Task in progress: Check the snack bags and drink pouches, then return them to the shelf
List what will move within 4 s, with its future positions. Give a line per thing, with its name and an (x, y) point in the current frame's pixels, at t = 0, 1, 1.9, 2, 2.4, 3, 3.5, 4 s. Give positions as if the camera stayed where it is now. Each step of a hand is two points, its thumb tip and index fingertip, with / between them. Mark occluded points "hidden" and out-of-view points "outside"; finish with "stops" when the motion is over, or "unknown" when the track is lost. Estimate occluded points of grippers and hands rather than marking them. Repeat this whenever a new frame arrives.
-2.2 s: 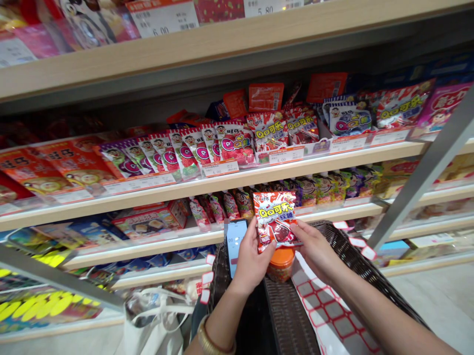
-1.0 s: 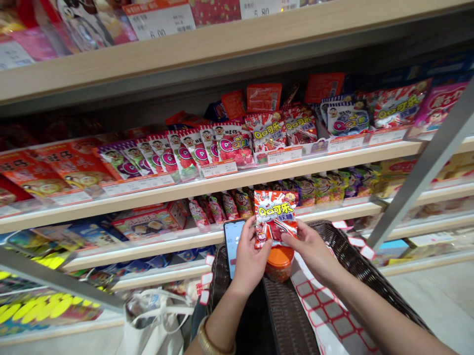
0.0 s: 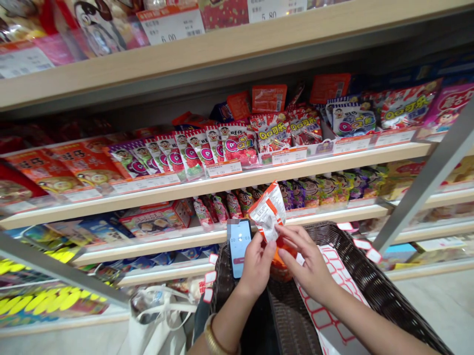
red and white QQ cola candy bag: (269, 212) (266, 218) (267, 218) (266, 218) (267, 214) (288, 144) (276, 115) (272, 124)
left hand: (274, 239)/(280, 226) (251, 230)/(261, 225) unknown
right hand: (280, 250)/(274, 227) (276, 259)/(263, 237) (277, 259)/(263, 238) (277, 259)/(262, 238) (275, 260)/(274, 232) (310, 167)/(302, 162) (292, 133)/(288, 133) (288, 137)/(290, 129)

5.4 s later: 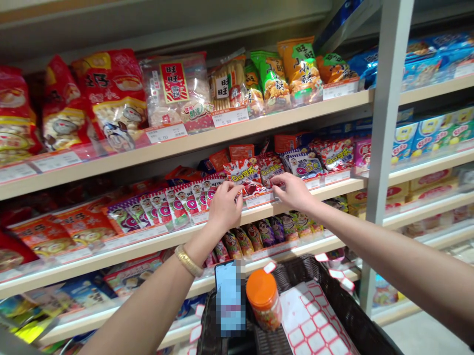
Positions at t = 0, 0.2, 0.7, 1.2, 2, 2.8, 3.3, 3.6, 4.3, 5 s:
blue and white QQ blueberry candy bag: (304, 165) (304, 165) (304, 165) (303, 162) (302, 158) (255, 259) (256, 260) (257, 261) (257, 261) (253, 258)
left hand: (239, 195)/(245, 188) (251, 192)/(258, 181) (261, 192)/(257, 179) (295, 180)/(297, 168) (301, 178)/(294, 148) (251, 274)/(244, 254) (255, 277)/(246, 252) (256, 278)/(246, 253) (256, 279)/(247, 254) (249, 278)/(251, 266)
right hand: (274, 186)/(268, 183) (299, 175)/(295, 172) (320, 173)/(316, 169) (317, 172)/(315, 166) (313, 172)/(314, 151) (261, 269)/(259, 260) (262, 271)/(258, 264) (262, 272)/(260, 264) (263, 273)/(260, 265) (260, 291)/(262, 280)

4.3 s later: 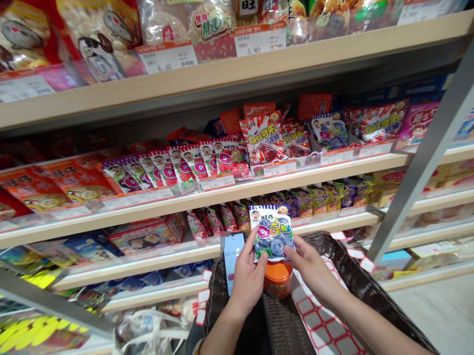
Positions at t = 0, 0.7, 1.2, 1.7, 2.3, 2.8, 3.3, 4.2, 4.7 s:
blue and white QQ blueberry candy bag: (272, 233) (267, 229) (257, 239) (252, 235) stops
left hand: (270, 250)/(258, 225) (262, 249)/(262, 237) (264, 252)/(261, 240) (245, 239)/(259, 238) (240, 239)/(254, 239) stops
right hand: (280, 245)/(273, 238) (276, 262)/(277, 252) (272, 280)/(258, 264) (275, 282)/(259, 265) stops

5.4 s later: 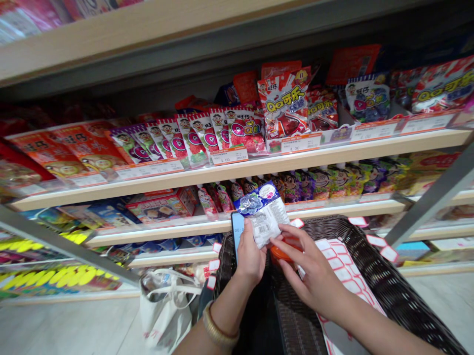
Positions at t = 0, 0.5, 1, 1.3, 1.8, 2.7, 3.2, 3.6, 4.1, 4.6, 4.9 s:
blue and white QQ blueberry candy bag: (263, 212) (267, 212) (274, 216) (302, 204) (345, 104) (328, 95) (325, 106) stops
blue and white QQ blueberry candy bag: (368, 100) (368, 100) (368, 100) (368, 100) (368, 100) (368, 100) (360, 96) (372, 83) (365, 114) (285, 200) (284, 210)
right hand: (286, 260)/(270, 241) (286, 258)/(272, 236) (282, 260)/(280, 228) (302, 236)/(301, 215) (356, 130)/(348, 125) (341, 112)/(334, 121) (367, 110)/(368, 110) (373, 103)/(374, 88) (385, 138)/(368, 124) (304, 208)/(291, 206) (299, 220)/(287, 215)

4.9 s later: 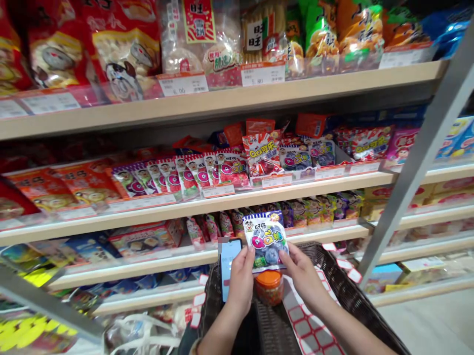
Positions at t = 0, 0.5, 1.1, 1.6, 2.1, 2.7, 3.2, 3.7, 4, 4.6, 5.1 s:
blue and white QQ blueberry candy bag: (266, 241) (266, 242) (268, 244) (268, 243) (269, 244) (271, 243) (273, 242) (294, 238) (270, 240) (257, 242) (258, 242)
left hand: (257, 246)/(261, 243) (254, 248)/(262, 244) (254, 250)/(262, 246) (255, 250)/(263, 248) (255, 251)/(263, 247) (266, 262)/(268, 250) (268, 260)/(269, 247) (274, 266)/(270, 250) (272, 267)/(276, 252) (257, 251)/(261, 246) (246, 247)/(258, 249)
right hand: (278, 249)/(270, 244) (279, 253)/(270, 245) (280, 254)/(271, 247) (281, 256)/(272, 246) (281, 256)/(273, 247) (274, 266)/(275, 251) (275, 265)/(276, 251) (285, 261)/(295, 250) (273, 281)/(274, 256) (270, 290)/(257, 281) (272, 289)/(257, 274)

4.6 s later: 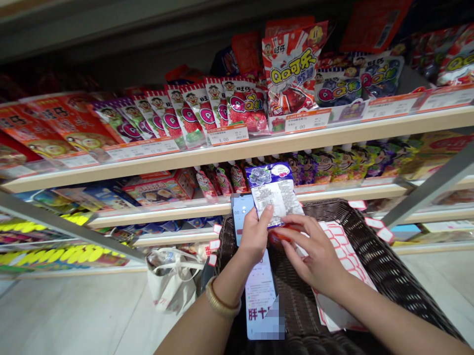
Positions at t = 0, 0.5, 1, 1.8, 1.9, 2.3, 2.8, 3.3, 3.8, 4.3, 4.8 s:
blue and white QQ blueberry candy bag: (274, 193) (275, 194) (276, 193) (293, 198) (317, 177) (363, 65) (345, 60) (339, 73) (341, 62) stops
red and white QQ cola candy bag: (458, 60) (458, 60) (458, 60) (458, 60) (458, 60) (458, 60) (458, 60) (458, 60) (464, 45) outside (399, 90)
left hand: (273, 203)/(276, 199) (260, 199)/(273, 202) (262, 200)/(271, 203) (278, 218)/(288, 197) (295, 217)/(297, 189) (327, 121)/(344, 97) (323, 89)/(324, 82) (322, 91)/(316, 100) (404, 82)/(424, 63) (464, 48)/outside (402, 105)/(370, 57)
right hand: (286, 240)/(273, 231) (288, 239)/(274, 226) (288, 240)/(274, 221) (289, 237)/(298, 206) (315, 218)/(317, 195) (382, 111)/(363, 106) (359, 82)/(351, 91) (359, 87)/(348, 100) (465, 69)/outside outside (419, 121)/(431, 81)

